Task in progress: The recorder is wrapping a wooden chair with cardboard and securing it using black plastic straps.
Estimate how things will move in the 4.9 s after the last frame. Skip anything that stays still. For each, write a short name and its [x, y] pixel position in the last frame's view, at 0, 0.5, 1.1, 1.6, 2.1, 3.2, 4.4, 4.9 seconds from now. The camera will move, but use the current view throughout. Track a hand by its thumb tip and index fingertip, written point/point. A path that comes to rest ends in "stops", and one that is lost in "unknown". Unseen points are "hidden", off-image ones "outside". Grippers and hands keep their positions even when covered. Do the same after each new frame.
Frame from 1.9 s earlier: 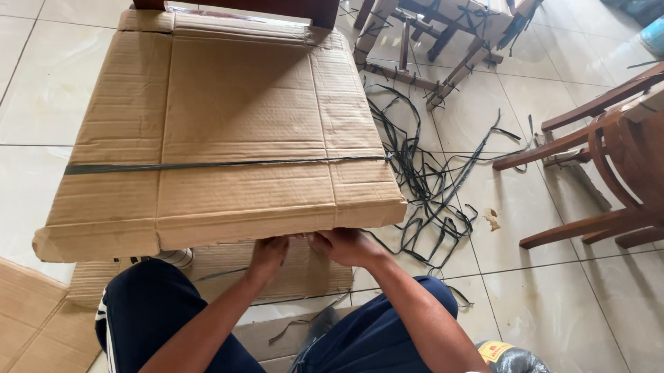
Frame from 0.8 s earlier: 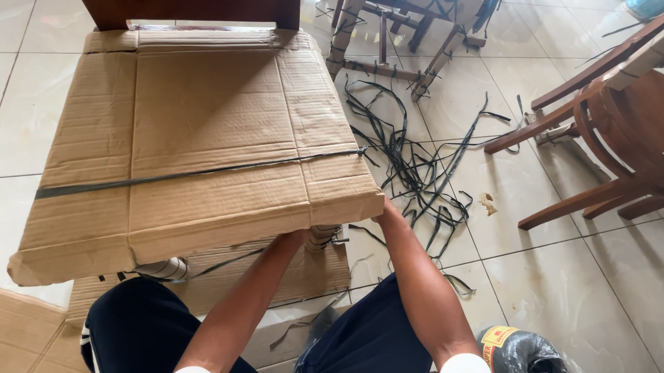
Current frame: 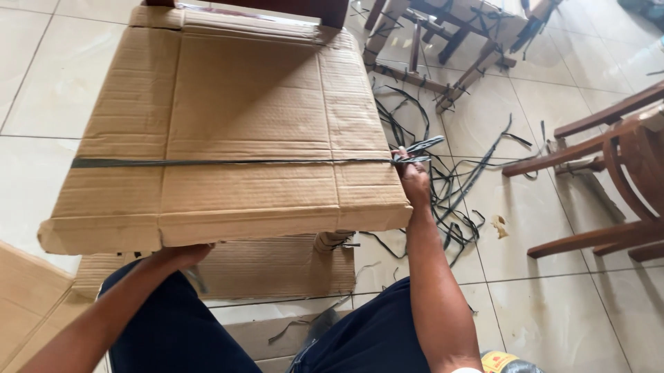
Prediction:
black plastic strap: [417, 148] [408, 123] [386, 134] [216, 118] [230, 125] [241, 136] [226, 131] [227, 131]
left hand: [213, 238]/[214, 239] [84, 258]/[93, 250] [211, 98]/[212, 94] [374, 131]/[375, 122] [371, 138]/[381, 96] [91, 128]/[88, 113] [367, 128]/[368, 128] [369, 126]/[369, 122]
right hand: [403, 151]/[392, 155] [384, 145]/[383, 144] [377, 152]/[381, 151] [377, 146]/[381, 145] [376, 134]/[378, 141] [385, 136]/[386, 143] [378, 131]/[376, 121] [379, 125]/[379, 126]

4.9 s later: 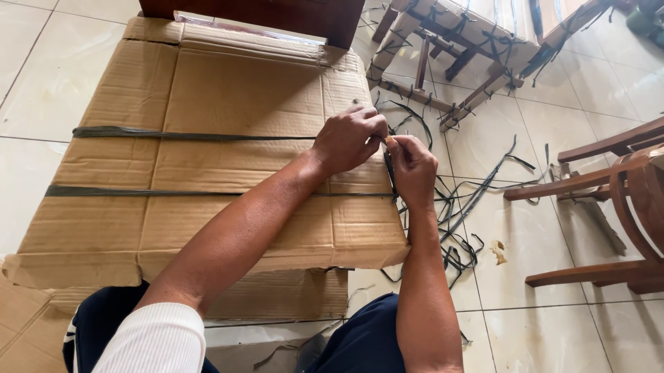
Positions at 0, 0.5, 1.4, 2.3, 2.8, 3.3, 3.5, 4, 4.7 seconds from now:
left hand: [380, 140]/[380, 136] [386, 154]/[404, 128] [387, 127]/[377, 140] [389, 149]/[381, 145] [386, 149]/[381, 135] [389, 150]/[390, 144] [391, 147]/[387, 145] [383, 151]/[385, 146] [382, 155]/[385, 152]
right hand: [390, 139]/[390, 140] [399, 141]/[385, 143] [386, 149]/[389, 146] [405, 140]/[405, 141] [396, 151]/[389, 153] [392, 154]/[394, 153] [393, 150]/[396, 148] [391, 151]/[392, 145] [398, 150]/[392, 159]

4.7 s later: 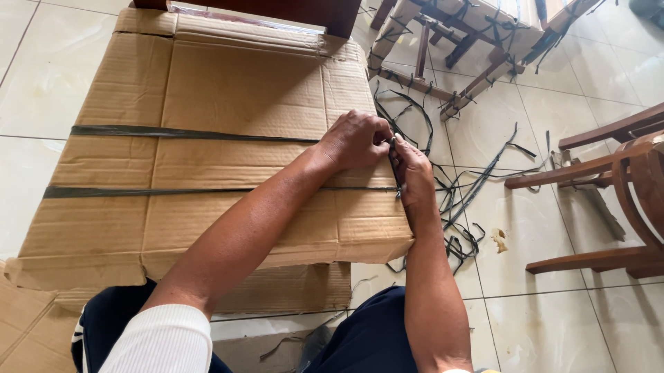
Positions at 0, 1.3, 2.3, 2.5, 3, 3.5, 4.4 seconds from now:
black plastic strap: [228, 137] [219, 128] [267, 118] stops
black plastic strap: hidden hidden [389, 248] [391, 239] [394, 239] [364, 258] [274, 271]
left hand: [386, 143]/[388, 140] [389, 154]/[387, 151] [361, 290]/[367, 273] [319, 287]/[319, 261] [319, 298]/[316, 267] [320, 295]/[313, 268] [263, 262]/[267, 265]
right hand: [402, 138]/[396, 147] [388, 184]/[386, 177] [406, 250]/[407, 243] [401, 264]/[402, 259] [405, 263]/[397, 255] [370, 269]/[370, 271] [274, 287]/[279, 270]

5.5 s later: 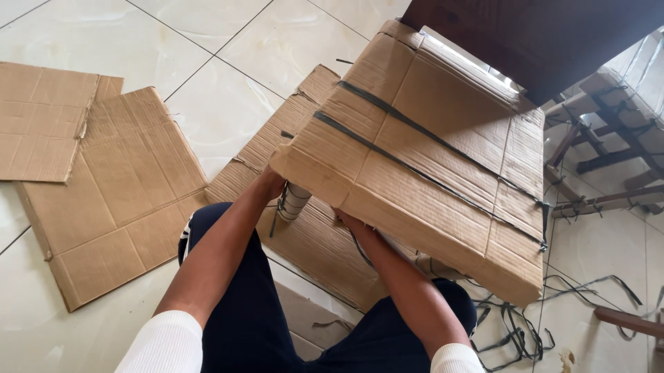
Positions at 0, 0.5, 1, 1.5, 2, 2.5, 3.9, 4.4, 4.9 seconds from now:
black plastic strap: [358, 247] [239, 119] [289, 193] [325, 230] [323, 230] [309, 215] [315, 204] [318, 212] [571, 257]
left hand: [298, 156]/[300, 152] [244, 135]/[251, 146] [312, 204]/[316, 205] [381, 275]/[380, 272] [378, 249]/[380, 250] [353, 244]/[347, 246] [410, 216]/[411, 211] [386, 208]/[389, 213] [312, 211]/[314, 204]
right hand: [351, 196]/[351, 195] [347, 209]/[349, 200] [363, 226]/[364, 217] [401, 264]/[399, 252] [400, 278]/[398, 263] [423, 273]/[424, 264] [473, 253]/[464, 245] [502, 237]/[491, 226] [546, 245]/[534, 240]

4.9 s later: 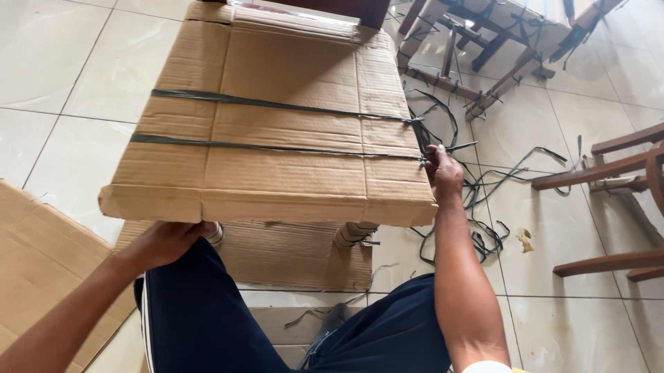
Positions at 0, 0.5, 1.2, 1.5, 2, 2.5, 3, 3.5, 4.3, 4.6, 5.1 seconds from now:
black plastic strap: [454, 148] [67, 177] [232, 60] [275, 62] [279, 64] [276, 63] [276, 58] [276, 63] [270, 72] [268, 77] [265, 76]
left hand: [207, 227]/[211, 219] [42, 141]/[39, 143] [319, 58]/[320, 52] [391, 74]/[389, 70] [392, 69]/[390, 67] [391, 73]/[390, 72] [385, 63]/[390, 61] [384, 80]/[409, 61] [388, 72]/[384, 70] stops
right hand: [440, 146]/[430, 147] [413, 88]/[407, 92] [401, 83]/[401, 82] [395, 77]/[397, 77] [412, 75]/[412, 73] [394, 74]/[392, 66] [395, 71]/[398, 71] [401, 71]/[398, 82] [398, 82]/[401, 87] [394, 96]/[396, 96] [382, 101]/[384, 99]

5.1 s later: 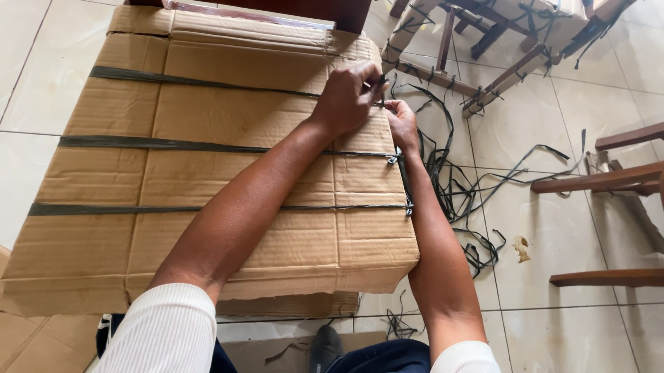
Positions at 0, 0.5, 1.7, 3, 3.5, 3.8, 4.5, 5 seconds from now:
left hand: [387, 86]/[380, 83] [385, 97]/[380, 95] [390, 93]/[384, 86] [391, 92]/[397, 89] [389, 100]/[387, 96] [389, 95]/[385, 94] [384, 99]/[383, 97] [384, 93]/[387, 92]
right hand: [380, 107]/[382, 104] [379, 102]/[383, 102] [399, 92]/[396, 101] [393, 114]/[393, 104] [393, 109]/[394, 103] [392, 107]/[394, 102] [392, 101]/[390, 98] [388, 105]/[385, 102]

